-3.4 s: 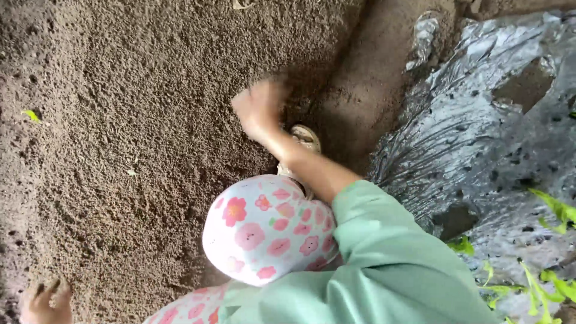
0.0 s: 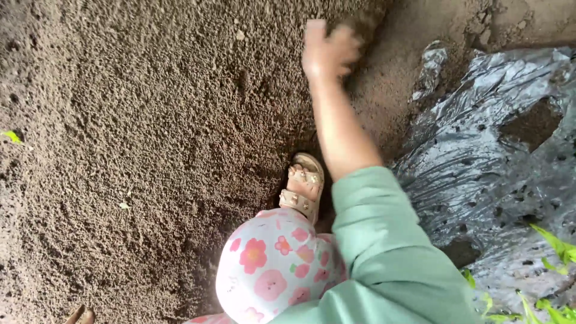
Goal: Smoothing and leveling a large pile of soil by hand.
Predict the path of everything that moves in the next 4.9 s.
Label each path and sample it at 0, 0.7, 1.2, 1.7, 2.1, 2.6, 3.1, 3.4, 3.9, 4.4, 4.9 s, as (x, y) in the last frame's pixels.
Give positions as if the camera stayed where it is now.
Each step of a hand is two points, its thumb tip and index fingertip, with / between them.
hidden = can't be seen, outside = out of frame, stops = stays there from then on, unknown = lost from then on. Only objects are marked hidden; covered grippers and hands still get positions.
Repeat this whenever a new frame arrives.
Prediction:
small pale soil clod: (239, 35) (239, 35) (224, 115) hidden hidden hidden hidden hidden hidden hidden hidden
right hand: (319, 25)/(332, 30) (255, 86)/(254, 83) (224, 120)/(229, 118) outside (263, 52)/(265, 37) (257, 45)/(263, 51) outside (301, 70)/(298, 72) (411, 14)/(421, 27) (284, 22)/(286, 24) outside

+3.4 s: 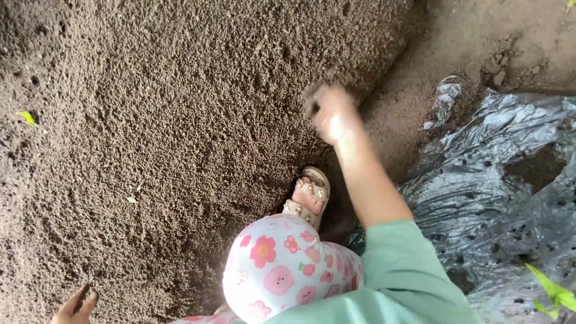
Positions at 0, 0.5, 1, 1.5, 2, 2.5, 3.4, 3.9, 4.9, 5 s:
left hand: (98, 291)/(87, 290) (95, 288)/(90, 282) (106, 283)/(97, 274) (109, 248)/(93, 234) (101, 235)/(76, 218) (118, 236)/(97, 218) (106, 298)/(84, 286) (135, 312)/(121, 302) (107, 322)/(96, 311) (115, 321)/(104, 309)
right hand: (321, 85)/(318, 85) (431, 43)/(438, 55) (310, 37)/(312, 39) (389, 7)/(394, 13) outside/(381, 5) (196, 140)/(189, 105) (126, 136)/(120, 117) outside (173, 208)/(186, 188) (169, 250)/(168, 236)

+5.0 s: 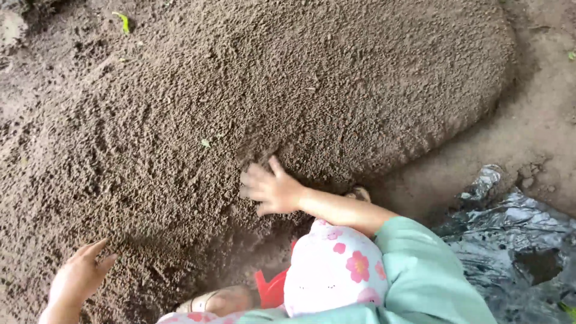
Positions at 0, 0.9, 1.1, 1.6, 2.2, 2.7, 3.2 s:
left hand: (119, 256)/(107, 239) (110, 302)/(98, 285) (120, 307)/(109, 290) (115, 296)/(100, 276) (96, 309)/(81, 290) (96, 313)/(81, 295) (96, 312)/(79, 296)
right hand: (250, 201)/(249, 188) (328, 129)/(335, 119) (318, 134)/(324, 132) (330, 116)/(332, 120) (320, 125)/(322, 126) (312, 177)/(311, 166) (324, 170)/(319, 168)

